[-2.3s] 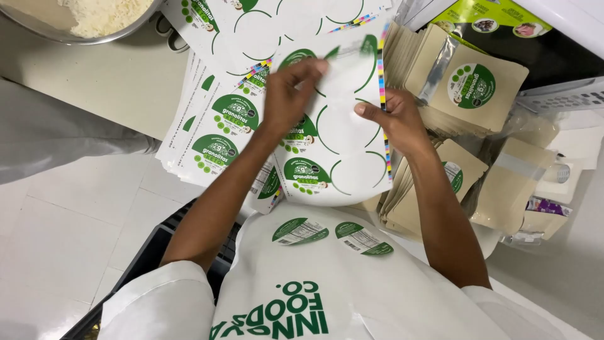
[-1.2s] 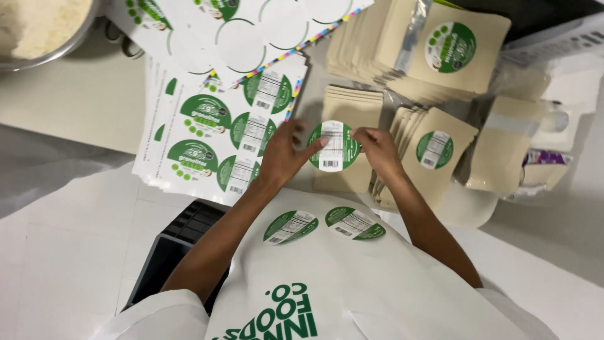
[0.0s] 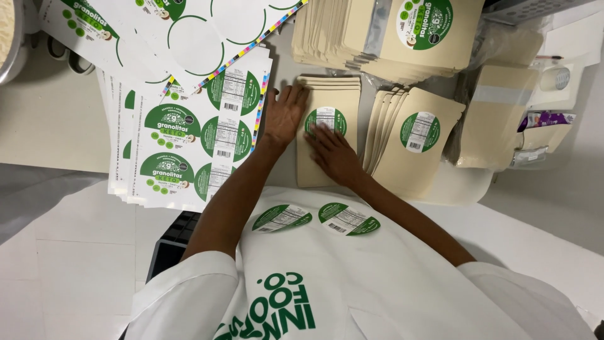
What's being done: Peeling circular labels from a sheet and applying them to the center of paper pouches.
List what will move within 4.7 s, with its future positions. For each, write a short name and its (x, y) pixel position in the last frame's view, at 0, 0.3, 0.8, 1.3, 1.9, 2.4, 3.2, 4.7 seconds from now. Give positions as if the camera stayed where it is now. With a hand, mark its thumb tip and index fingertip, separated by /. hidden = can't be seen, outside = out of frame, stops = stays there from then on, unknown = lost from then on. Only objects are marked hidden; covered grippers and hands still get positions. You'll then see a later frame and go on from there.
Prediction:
round green nutrition label: (326, 124) (330, 131) (416, 136) (416, 136) (416, 136) (416, 136) hidden hidden
round green nutrition label: (282, 218) (282, 218) (283, 225) (325, 139) (325, 128) (327, 130) (417, 133) (417, 133)
round green nutrition label: (349, 219) (349, 219) (349, 219) (349, 219) (349, 219) (349, 219) (341, 153) (345, 126)
kraft paper pouch: (327, 138) (334, 141) (414, 144) (416, 145) (416, 145) (416, 145) hidden hidden
kraft paper pouch: hidden hidden (327, 136) (327, 136) (327, 136) (329, 143) (416, 142) (416, 142)
kraft paper pouch: hidden hidden hidden hidden hidden hidden (327, 132) (346, 134)
left hand: (300, 103)/(306, 91) (304, 111)/(301, 100) (269, 220)/(269, 219) (306, 130)/(299, 135) (306, 116)/(298, 113) (310, 105)/(312, 98) (327, 139)/(326, 133) (295, 111)/(284, 92)
right hand: (311, 153)/(304, 134) (344, 145)/(361, 130) (436, 147)/(453, 141) (341, 126)/(340, 139) (343, 114)/(349, 124) (339, 154)/(353, 126) (378, 130)/(354, 141) (372, 137)/(374, 141)

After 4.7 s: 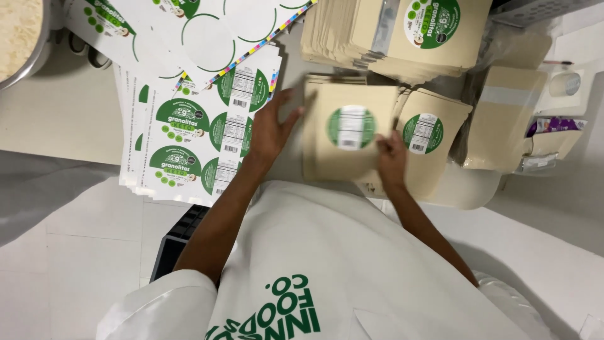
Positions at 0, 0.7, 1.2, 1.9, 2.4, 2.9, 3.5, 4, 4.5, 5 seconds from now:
white label sheet: (208, 127) (206, 141) (219, 145) (221, 146) (222, 133) (241, 121) (256, 150) (271, 136) (264, 136) (271, 146)
round green nutrition label: (351, 127) (420, 141) stops
round green nutrition label: (221, 177) (221, 177) (221, 177) (252, 182) (264, 170) (350, 256) (361, 228) stops
round green nutrition label: (232, 133) (232, 133) (232, 133) (232, 133) (232, 133) (232, 133) (282, 124) (232, 120) (280, 215) (280, 215)
round green nutrition label: (243, 88) (243, 88) (243, 88) (243, 88) (243, 88) (243, 88) (243, 88) (243, 88) (243, 88) (279, 82)
kraft paper pouch: (352, 134) (418, 150) stops
left hand: (302, 109)/(292, 91) (255, 164)/(251, 144) (269, 204)/(262, 182) (256, 197)/(257, 186) (232, 175)/(242, 176) (291, 319)/(321, 303) (271, 158)/(273, 148) (185, 162)/(195, 171) (248, 161)/(234, 126) (261, 132)/(264, 115)
right hand: (378, 138)/(379, 142) (288, 175)/(285, 172) (269, 190)/(265, 184) (257, 192)/(265, 188) (272, 175)/(283, 176) (280, 133)/(286, 131) (278, 161)/(272, 147) (315, 154)/(308, 151) (289, 128)/(287, 106) (276, 133)/(276, 124)

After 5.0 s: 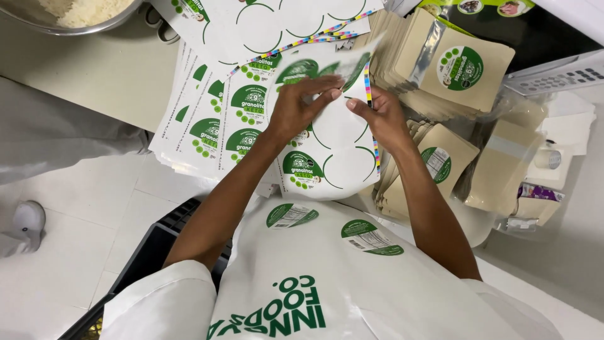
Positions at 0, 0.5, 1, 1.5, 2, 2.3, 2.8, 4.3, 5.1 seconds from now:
white label sheet: (326, 123) (334, 55) (268, 30) stops
round green nutrition label: (372, 237) (372, 237) (372, 237) (372, 237) (372, 237) (372, 237) (372, 237) (368, 130) (440, 157)
round green nutrition label: (292, 215) (292, 215) (292, 215) (292, 215) (292, 215) (292, 215) (292, 215) (292, 215) (293, 197)
round green nutrition label: (347, 71) (195, 0) (323, 83) (365, 139) (364, 134) (367, 129) (399, 136) (443, 154) hidden
kraft paper pouch: (361, 144) (361, 144) (361, 144) (361, 144) (361, 144) (361, 144) (402, 144) (441, 163) hidden
kraft paper pouch: hidden hidden hidden hidden hidden hidden (379, 126) (379, 126) (438, 168)
left hand: (339, 94)/(342, 83) (181, 2)/(183, 6) (318, 111)/(323, 99) (353, 127)/(345, 131) (346, 128)/(347, 120) (350, 111)/(359, 98) (379, 131)/(362, 121) (353, 109)/(359, 101) (304, 165)/(301, 163)
right hand: (348, 101)/(345, 97) (380, 44)/(382, 37) (348, 68)/(341, 83) (382, 130)/(381, 145) (376, 124)/(382, 132) (347, 146)/(346, 132) (418, 158)/(424, 153) (351, 149)/(349, 132) (450, 176)/(470, 174)

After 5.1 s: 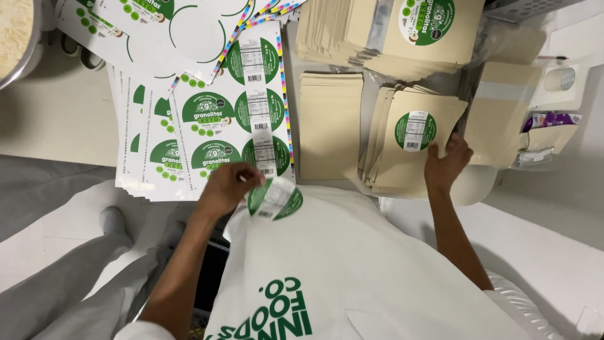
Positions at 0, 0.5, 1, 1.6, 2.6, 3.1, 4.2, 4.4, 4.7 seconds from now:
white label sheet: (232, 111) (232, 111) (232, 111) (232, 111) (231, 115) (233, 113) (250, 136) (254, 125) (263, 124)
round green nutrition label: (275, 198) (328, 125) (328, 122) (328, 120) (413, 122) stops
round green nutrition label: (265, 156) (265, 156) (265, 156) (265, 156) (265, 156) (255, 143) (363, 227) stops
round green nutrition label: (259, 110) (259, 110) (259, 110) (259, 110) (259, 110) (259, 110) (279, 107) (240, 103) (287, 228)
kraft paper pouch: (329, 128) (329, 128) (329, 128) (328, 135) (412, 134) stops
left hand: (261, 181)/(259, 177) (312, 109)/(310, 109) (311, 106)/(314, 90) (308, 97)/(316, 88) (280, 177)/(271, 159) (227, 152)/(236, 160) (257, 153)/(258, 143) (169, 144)/(173, 133) (249, 290)/(257, 268)
right hand: (433, 143)/(454, 137) (347, 109)/(350, 121) (339, 105)/(356, 100) (324, 151)/(333, 123) (282, 166)/(277, 160) (286, 168)/(284, 159) (262, 172)/(263, 163) (280, 157)/(284, 151) (281, 106)/(292, 98)

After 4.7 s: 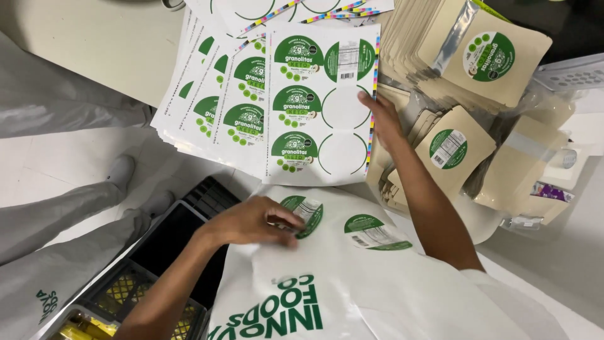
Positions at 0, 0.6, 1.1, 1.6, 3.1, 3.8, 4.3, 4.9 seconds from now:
white label sheet: (321, 106) (327, 100) (330, 81) (303, 1) outside stops
round green nutrition label: (300, 216) (297, 200) (297, 200) (297, 200) (297, 200) (297, 200) (303, 181) (367, 128)
round green nutrition label: (349, 61) (364, 50) (318, 7) (227, 15) (365, 127) (376, 128) (448, 157) (448, 157)
kraft paper pouch: (378, 124) (378, 124) (378, 124) (378, 124) (378, 124) (389, 131) (447, 161) (448, 160)
left hand: (298, 243)/(303, 228) (356, 79)/(363, 62) (284, 5)/(293, 5) (191, 27)/(190, 18) (362, 108)/(368, 95) (378, 92)/(382, 87) (317, 153)/(317, 149) (367, 103)/(361, 109)
right hand: (356, 89)/(359, 88) (361, 80)/(360, 72) (358, 66)/(355, 61) (346, 13)/(349, 24) (385, 114)/(398, 116) (403, 132)/(426, 126) (469, 167)/(485, 165) (395, 111)/(395, 124)

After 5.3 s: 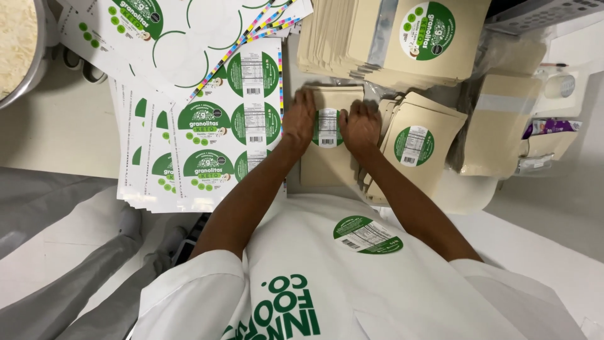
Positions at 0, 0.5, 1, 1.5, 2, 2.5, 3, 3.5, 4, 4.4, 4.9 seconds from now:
white label sheet: (229, 125) (229, 125) (229, 125) (229, 125) (229, 125) (229, 125) (229, 125) (229, 126) (253, 127) (252, 124) (257, 134)
round green nutrition label: (367, 235) (367, 235) (367, 235) (349, 154) (328, 128) (330, 127) (337, 128) (407, 140) stops
round green nutrition label: (327, 127) (329, 128) (406, 126) (418, 138) (418, 138) (418, 138) (418, 138) hidden hidden hidden hidden
round green nutrition label: (253, 167) (253, 167) (253, 167) (253, 167) (253, 167) (253, 167) (253, 167) (253, 167) (283, 165) (254, 163) (332, 275)
kraft paper pouch: (330, 138) (330, 138) (408, 133) (418, 147) (418, 147) (418, 147) (418, 147) hidden hidden hidden hidden
kraft paper pouch: hidden hidden (331, 138) (331, 138) (331, 138) (331, 138) (339, 140) (407, 150) stops
left hand: (305, 117)/(305, 95) (311, 104)/(314, 94) (356, 212)/(347, 213) (335, 152)/(333, 147) (317, 120)/(313, 120) (311, 110)/(314, 96) (320, 105)/(319, 98) (283, 161)/(277, 148) (291, 193)/(292, 182) (227, 172)/(231, 171) (298, 222)/(295, 195)
right hand: (341, 112)/(355, 108) (315, 171)/(312, 148) (427, 150)/(437, 147) (389, 131)/(369, 134) (339, 113)/(344, 122) (316, 156)/(309, 136) (348, 150)/(360, 140) (387, 148)/(388, 143) (292, 190)/(287, 180) (299, 190)/(294, 182) (286, 168)/(283, 155)

